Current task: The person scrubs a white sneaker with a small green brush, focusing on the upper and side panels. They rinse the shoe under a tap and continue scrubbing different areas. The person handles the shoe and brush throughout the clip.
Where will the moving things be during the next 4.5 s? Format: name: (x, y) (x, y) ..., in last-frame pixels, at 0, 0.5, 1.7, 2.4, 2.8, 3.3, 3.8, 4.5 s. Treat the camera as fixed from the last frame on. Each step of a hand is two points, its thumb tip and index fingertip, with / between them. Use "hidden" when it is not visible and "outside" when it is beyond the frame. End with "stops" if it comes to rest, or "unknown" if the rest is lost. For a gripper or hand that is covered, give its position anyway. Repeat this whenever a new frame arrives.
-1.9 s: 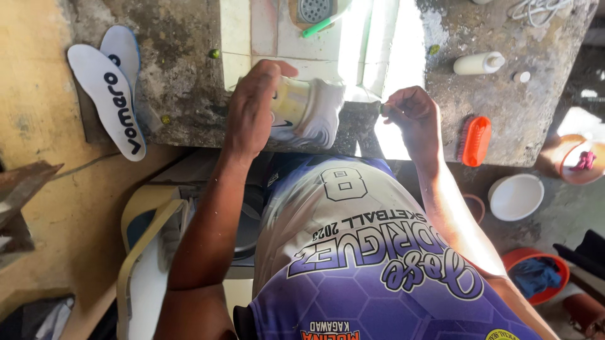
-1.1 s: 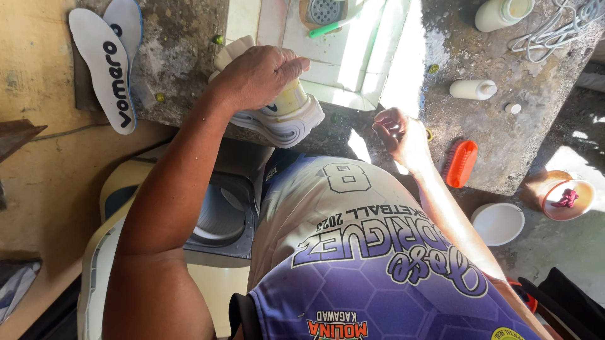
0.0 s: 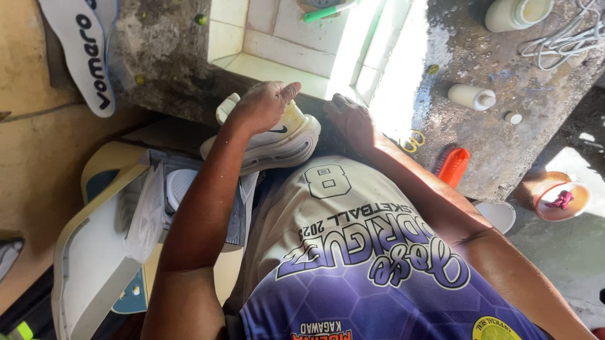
white sneaker: (269, 140) (278, 139) (286, 135) stops
left hand: (299, 84)/(286, 92) (318, 93)/(311, 87) (316, 89)/(320, 94) (311, 89)/(318, 95) (311, 87)/(318, 97) (315, 88)/(319, 98) (312, 89)/(316, 102) (318, 87)/(321, 97)

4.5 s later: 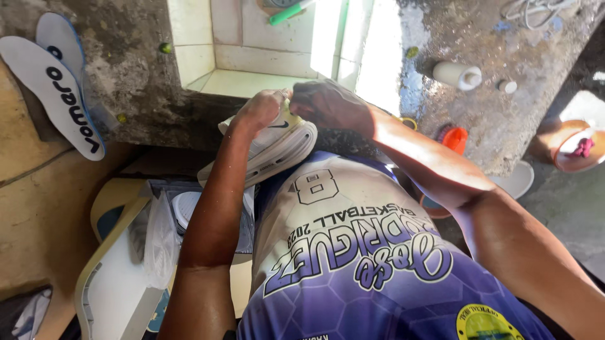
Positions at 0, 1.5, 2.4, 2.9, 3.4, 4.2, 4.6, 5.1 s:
white sneaker: (265, 144) (267, 142) (267, 142) (269, 146) (270, 148) (261, 161) (256, 162) (241, 180)
left hand: (289, 89)/(296, 97) (287, 90)/(295, 100) (286, 87)/(295, 98) (287, 87)/(296, 98) (287, 90)/(294, 100) (270, 120)/(282, 113) (260, 132)/(276, 119) (245, 149)/(267, 137)
right hand: (300, 114)/(300, 111) (299, 114)/(299, 110) (297, 114)/(295, 109) (299, 114)/(299, 110) (299, 109)/(296, 104) (333, 87)/(330, 88) (331, 87)/(329, 88) (324, 90)/(322, 88)

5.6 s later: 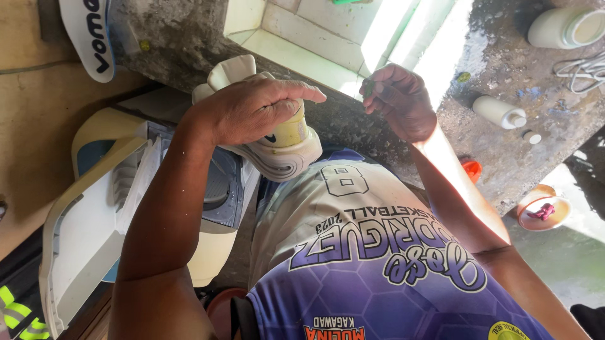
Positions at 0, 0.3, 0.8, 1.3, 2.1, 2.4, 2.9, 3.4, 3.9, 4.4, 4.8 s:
white sneaker: (268, 132) (280, 120) (294, 120) (299, 125) stops
small green scrubber: (367, 89) (368, 91) (355, 108) hidden hidden hidden hidden hidden hidden hidden hidden
left hand: (296, 106)/(319, 96) (330, 132)/(345, 91) (349, 93)/(360, 91) (356, 98)/(361, 106) (355, 95)/(360, 103) (354, 95)/(358, 100) (355, 93)/(358, 100) (353, 95)/(356, 102) (355, 92)/(357, 97) stops
right hand: (378, 86)/(374, 82) (380, 90)/(377, 88) (359, 121)/(359, 113) (354, 112)/(356, 111) (361, 117)/(363, 116) (361, 122)/(363, 117) (361, 115)/(365, 113) (363, 120)/(366, 119) (364, 113)/(366, 113) stops

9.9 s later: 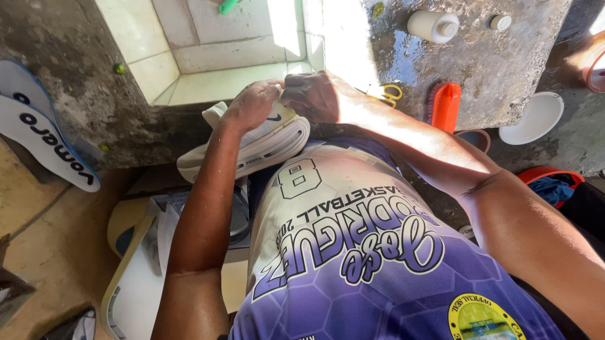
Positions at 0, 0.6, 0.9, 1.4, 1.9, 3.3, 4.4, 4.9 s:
white sneaker: (250, 143) (251, 144) (252, 144) (255, 144) (258, 142) (264, 128) (256, 136) (258, 139)
left hand: (279, 87)/(290, 91) (279, 90)/(292, 91) (278, 90)/(292, 92) (284, 87)/(295, 91) (284, 85)/(293, 82) (297, 76)/(298, 81) (287, 79)/(294, 84) (283, 87)/(290, 82)

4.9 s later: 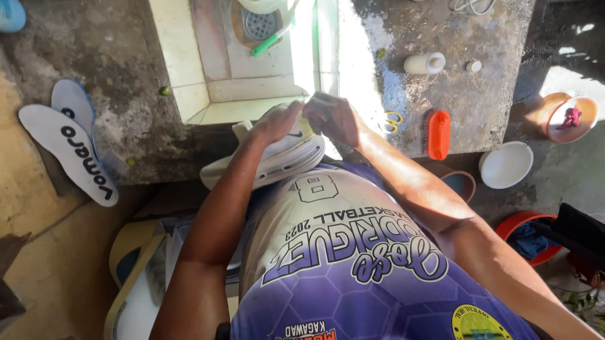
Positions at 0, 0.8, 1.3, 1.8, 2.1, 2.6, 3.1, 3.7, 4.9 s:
white sneaker: (270, 156) (235, 137) (213, 126) (235, 66) (225, 45) (226, 34) (229, 33) (225, 34) (250, 71)
left hand: (297, 110)/(301, 108) (263, 142)/(239, 99) (159, 76)/(198, 62) outside outside outside outside outside (239, 46)/(234, 57)
right hand: (314, 119)/(310, 116) (273, 176)/(273, 103) (250, 160)/(255, 71) (264, 49)/(285, 23) (254, 21)/outside (247, 19)/outside (245, 18)/outside (252, 15)/outside (263, 104)/(286, 27)

